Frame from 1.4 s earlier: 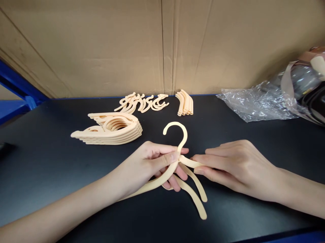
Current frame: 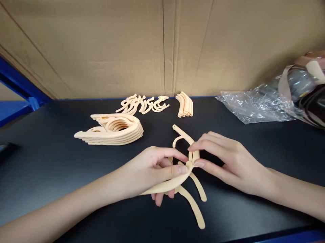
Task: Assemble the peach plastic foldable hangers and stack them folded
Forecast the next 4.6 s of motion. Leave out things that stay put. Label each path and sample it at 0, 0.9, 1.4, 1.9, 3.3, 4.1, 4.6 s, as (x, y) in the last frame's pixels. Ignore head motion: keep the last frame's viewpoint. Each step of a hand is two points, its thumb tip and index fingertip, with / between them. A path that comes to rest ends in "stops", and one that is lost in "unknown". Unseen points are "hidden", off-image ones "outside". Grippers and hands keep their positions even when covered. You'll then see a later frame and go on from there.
peach foldable hanger body with hook: (189, 164) (201, 139) (201, 142) stops
peach curved hanger end piece: (194, 178) (194, 178) (194, 178) (186, 166) (159, 145) (159, 152) (157, 158)
left hand: (190, 169)/(192, 170) (173, 149)/(174, 147) (164, 148)/(175, 149) (159, 153)/(164, 158) (164, 136)/(160, 152) (173, 151)/(162, 160) (181, 159)/(156, 166)
right hand: (195, 162)/(192, 156) (204, 134)/(204, 136) (202, 144)/(201, 145) (198, 166)/(200, 170) (197, 155)/(192, 149) (197, 157)/(193, 155) (198, 161)/(194, 158)

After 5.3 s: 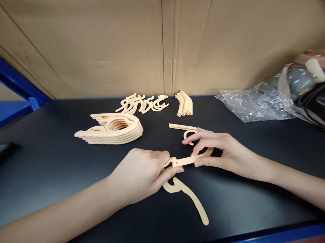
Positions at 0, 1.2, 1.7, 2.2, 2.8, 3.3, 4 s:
peach foldable hanger body with hook: (200, 144) (200, 146) (200, 147) (200, 146) (200, 148) (200, 148) (203, 153)
peach curved hanger end piece: (157, 164) (158, 167) (158, 167) (157, 166) (147, 165) (148, 165) (147, 151)
left hand: (182, 168)/(159, 174) (180, 171)/(159, 177) (180, 173)/(161, 175) (182, 173)/(159, 169) (179, 171)/(157, 169) (179, 172)/(159, 170) (167, 181)/(168, 182)
right hand: (196, 167)/(195, 164) (196, 172)/(197, 169) (196, 171)/(197, 168) (196, 170)/(198, 168) (196, 171)/(197, 169) (197, 173)/(197, 171) (197, 143)/(199, 148)

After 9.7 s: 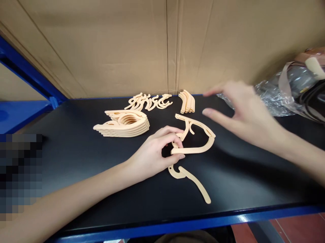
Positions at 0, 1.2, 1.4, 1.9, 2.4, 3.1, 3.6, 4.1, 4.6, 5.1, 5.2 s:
peach foldable hanger body with hook: (200, 136) (204, 135) (200, 136) (191, 143) (187, 148) (170, 153) (171, 154) (169, 154) (173, 158) (172, 153) (171, 152)
peach curved hanger end piece: (183, 135) (182, 137) (181, 137) (180, 134) (182, 135) (170, 125) (175, 131) (174, 133) (176, 130) (172, 134) (172, 134)
peach curved hanger end piece: (190, 176) (190, 176) (190, 176) (190, 176) (190, 176) (193, 153) (203, 144) (206, 145) (202, 142) (208, 142) (209, 142)
left hand: (182, 155)/(181, 153) (179, 153)/(189, 154) (177, 145)/(186, 145) (175, 134)/(168, 120) (186, 137)/(184, 146) (173, 126)/(170, 139) (174, 138)/(168, 141) (170, 135)/(174, 134) (190, 166)/(190, 156) (191, 178)/(187, 171) (190, 174)/(184, 173)

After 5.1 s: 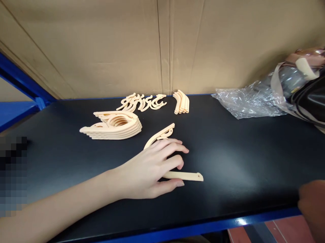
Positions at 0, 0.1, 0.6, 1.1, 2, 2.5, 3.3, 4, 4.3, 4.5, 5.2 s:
peach foldable hanger body with hook: (164, 157) (163, 155) (159, 150) (153, 146) (151, 144) (152, 143) (154, 144) (158, 143) (166, 143) stops
peach curved hanger end piece: (164, 136) (164, 136) (158, 134) (149, 132) (146, 130) (149, 129) (152, 128) (159, 124) (167, 119) stops
peach curved hanger end piece: (200, 144) (201, 144) (208, 146) (196, 142) (194, 147) (196, 154) (196, 158) (199, 166) (196, 169) (189, 167) (178, 161)
left hand: (182, 182)/(179, 175) (181, 178)/(176, 177) (182, 174)/(173, 169) (175, 156)/(171, 160) (177, 157)/(165, 163) (178, 159)/(167, 165) (179, 161)/(167, 167) (178, 163)/(167, 166) (171, 142)/(174, 136) (167, 140)/(172, 136) (169, 143)/(170, 138)

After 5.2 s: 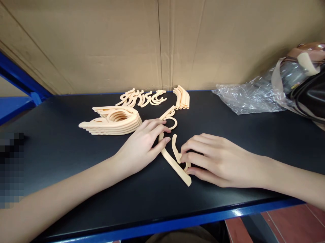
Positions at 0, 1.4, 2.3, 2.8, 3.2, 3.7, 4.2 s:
peach foldable hanger body with hook: (167, 140) (183, 148) (186, 152) (185, 149) (184, 136) (182, 136) (172, 120)
peach curved hanger end piece: (169, 115) (176, 135) (169, 156) (170, 155) (166, 143) (166, 144) (155, 129)
peach curved hanger end piece: (179, 156) (189, 139) (178, 142) (181, 139) (179, 125) (177, 125) (172, 109)
left hand: (170, 138)/(170, 133) (165, 141)/(176, 132) (181, 176)/(178, 133) (176, 163)/(180, 131) (173, 148)/(176, 121) (175, 150)/(177, 121) (159, 131)/(168, 103)
right hand: (188, 170)/(187, 165) (197, 131)/(192, 131) (189, 182)/(173, 138) (188, 166)/(178, 132) (191, 131)/(197, 139) (190, 133)/(192, 139) (208, 115)/(192, 138)

